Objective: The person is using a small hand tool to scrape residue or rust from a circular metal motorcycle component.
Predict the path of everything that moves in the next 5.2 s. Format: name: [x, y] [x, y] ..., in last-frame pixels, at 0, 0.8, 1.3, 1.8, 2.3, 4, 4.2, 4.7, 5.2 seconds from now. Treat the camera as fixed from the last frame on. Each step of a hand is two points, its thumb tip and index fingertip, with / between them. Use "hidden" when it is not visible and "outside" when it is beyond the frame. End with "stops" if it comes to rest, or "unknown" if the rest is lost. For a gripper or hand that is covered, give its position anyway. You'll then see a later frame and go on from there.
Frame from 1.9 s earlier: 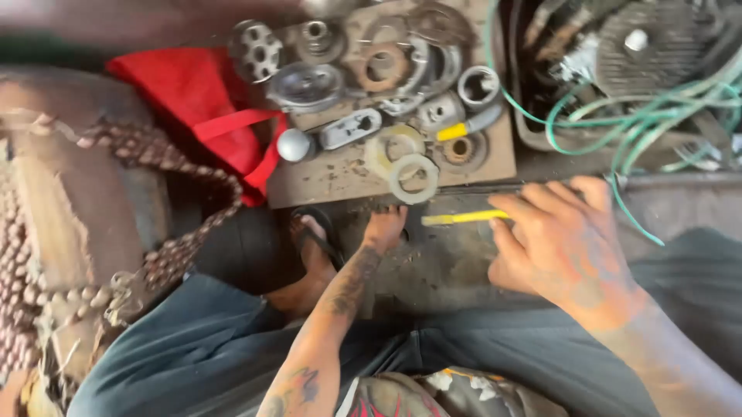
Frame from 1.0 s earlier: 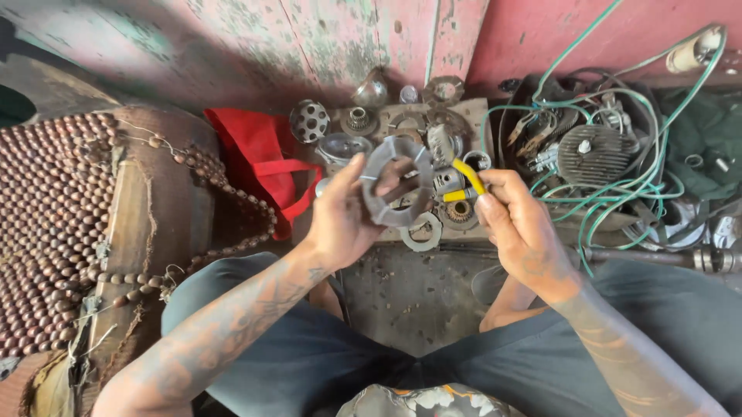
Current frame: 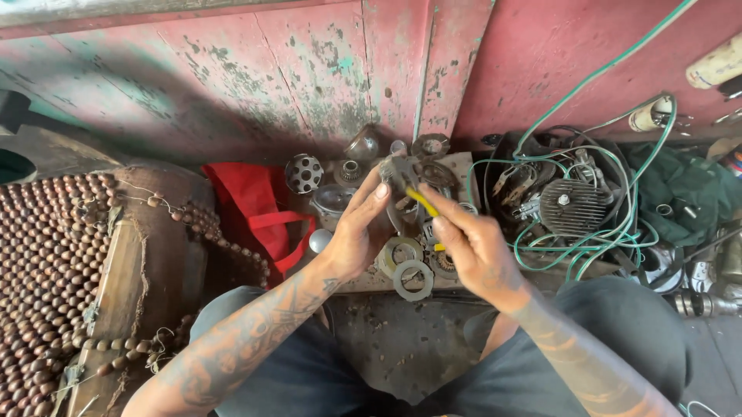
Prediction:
dark metal ring plate: [402, 211] [401, 199] [398, 199] [395, 212] [395, 211] hidden [382, 214] [383, 213] [371, 216]
yellow-handled wire brush: [424, 204] [428, 184] [421, 200] [416, 213] [419, 214] hidden [420, 226] [409, 225] [398, 218]
left hand: [384, 184]/[405, 152] [388, 192]/[401, 156] [387, 197]/[398, 163] [376, 196]/[395, 165] [376, 198]/[394, 166] [392, 166]/[420, 151] [352, 190]/[384, 182] [350, 183]/[391, 175] [351, 187]/[384, 179]
right hand: [444, 223]/[423, 190] [441, 206]/[425, 170] [433, 222]/[412, 182] [432, 237]/[410, 201] [439, 235]/[418, 204] [434, 246]/[410, 219] [431, 241]/[416, 212] [427, 233]/[405, 204] [413, 230]/[392, 200]

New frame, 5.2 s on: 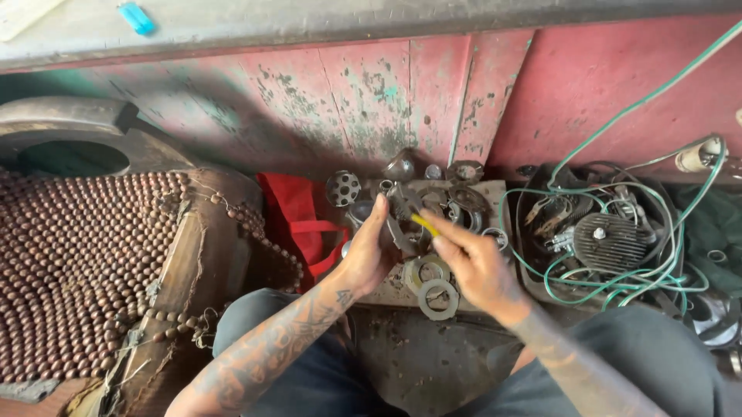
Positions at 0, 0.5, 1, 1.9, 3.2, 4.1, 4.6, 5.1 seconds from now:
dark metal ring plate: [402, 222] [404, 229] [386, 239] [407, 240] [403, 229] [411, 226] [393, 222] [383, 230]
yellow-handled wire brush: [425, 225] [426, 228] [402, 227] [426, 230] [433, 221] [435, 223] [424, 204] [430, 219]
left hand: [387, 194]/[416, 193] [387, 199]/[420, 198] [467, 213]/[502, 228] [390, 209]/[416, 208] [388, 203]/[404, 201] [392, 202]/[427, 216] [391, 185]/[435, 200] [349, 239]/[389, 236]
right hand: [438, 236]/[421, 209] [436, 234]/[421, 209] [417, 240]/[402, 217] [437, 251]/[421, 226] [440, 238]/[426, 212] [443, 234]/[433, 210] [429, 231]/[422, 204] [432, 244]/[420, 218]

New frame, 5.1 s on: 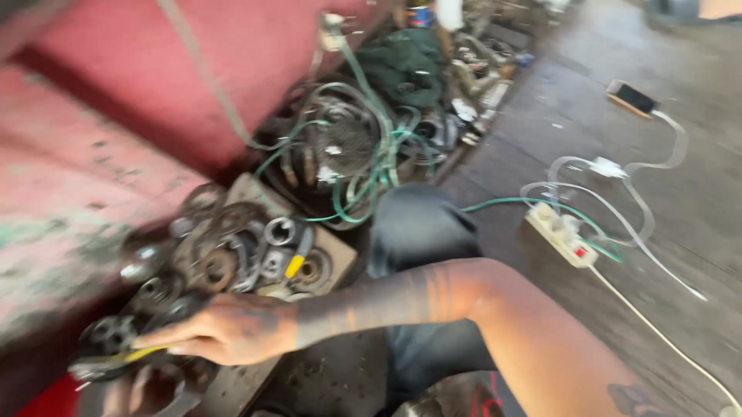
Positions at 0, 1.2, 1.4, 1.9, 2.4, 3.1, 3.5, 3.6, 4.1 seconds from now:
dark metal ring plate: [139, 388] [124, 377] [140, 357] [119, 390] outside outside outside outside outside
yellow-handled wire brush: [141, 353] [121, 355] [125, 332] [124, 332] [177, 365] [173, 373] [155, 389] [158, 392] [164, 410]
left hand: outside/[159, 377] [66, 404]/[88, 345] [91, 380]/[130, 323] [32, 412]/[124, 336] outside outside outside outside outside/[111, 398]
right hand: [171, 369]/[131, 364] [146, 380]/[104, 374] [144, 335]/[99, 329] [145, 332]/[116, 324] [190, 372]/[170, 355] [194, 384]/[158, 361] [178, 396]/[147, 384] [180, 391]/[145, 383] [177, 412]/[145, 395]

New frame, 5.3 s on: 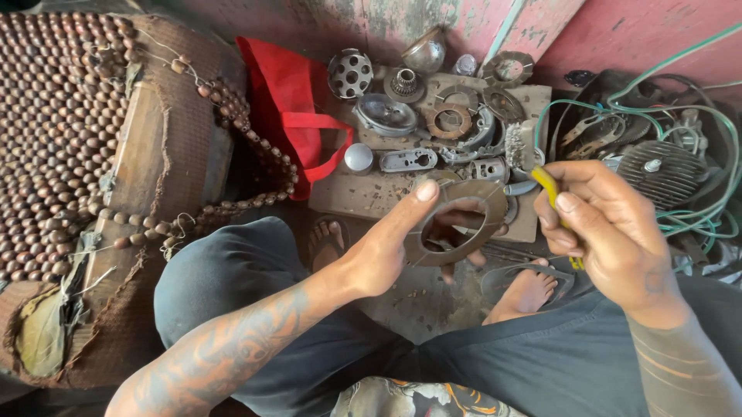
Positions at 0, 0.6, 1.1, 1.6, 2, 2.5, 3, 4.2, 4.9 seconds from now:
dark metal ring plate: [456, 222] [463, 223] [469, 222] [469, 224] [458, 224] [459, 229] [463, 226] [446, 194] [477, 253]
yellow-handled wire brush: [547, 188] [539, 201] [548, 206] [536, 206] [528, 206] [521, 211] [521, 211] [616, 184] [629, 189]
left hand: [435, 183]/[498, 205] [472, 221]/[500, 214] [479, 212]/[502, 210] [478, 206]/[514, 219] [466, 196]/[493, 238] [469, 196]/[481, 258] [474, 195]/[487, 238] [434, 157]/[486, 197] [492, 329]/[515, 197]
right hand: [561, 201]/[542, 180] [558, 221]/[538, 195] [565, 224]/[547, 197] [549, 222]/[540, 197] [541, 220]/[535, 197] [533, 225]/[530, 206] [529, 225]/[526, 205] [620, 191]/[615, 182] [637, 199]/[629, 186]

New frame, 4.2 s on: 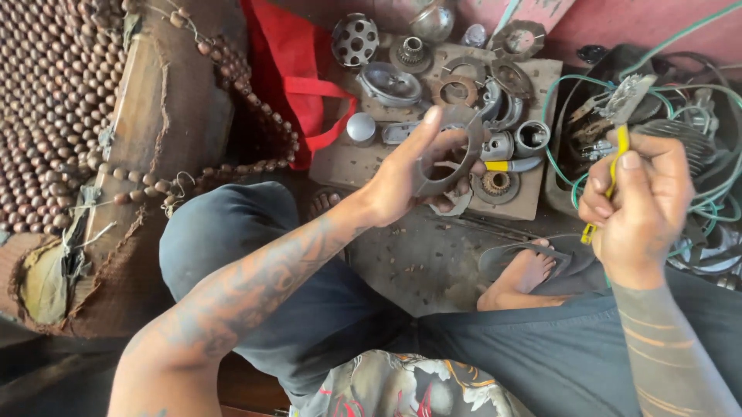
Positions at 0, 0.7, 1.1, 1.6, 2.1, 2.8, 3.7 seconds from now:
dark metal ring plate: [446, 152] [475, 204] [462, 186] [514, 177] [483, 190] [482, 182] [433, 111]
yellow-handled wire brush: [620, 148] [633, 150] [625, 148] [589, 181] [553, 189] [546, 193] [476, 184]
left hand: [435, 110]/[487, 157] [487, 280]/[516, 146] [475, 251]/[492, 133] [496, 174]/[534, 183] [475, 150]/[515, 210] [481, 153]/[473, 203] [425, 77]/[443, 86]
right hand: [624, 155]/[619, 147] [641, 160]/[633, 148] [638, 161]/[620, 146] [605, 191]/[589, 185] [571, 202]/[555, 192] [560, 211]/[554, 196] [487, 196]/[484, 200]

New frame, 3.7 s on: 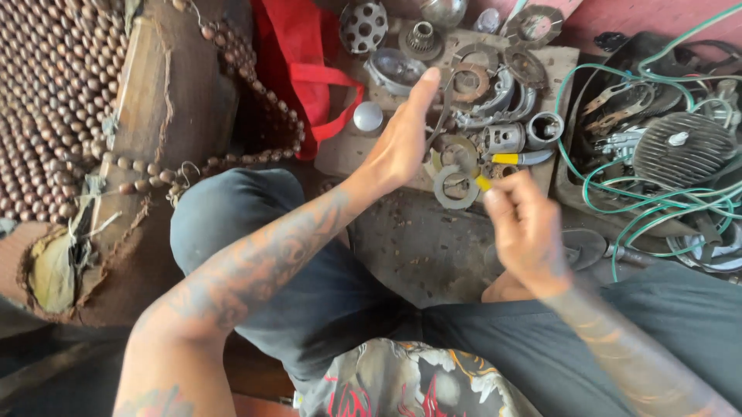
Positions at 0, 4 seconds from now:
yellow-handled wire brush: [483, 184] [596, 173]
right hand: [495, 197]/[491, 201] [605, 181]/[577, 170]

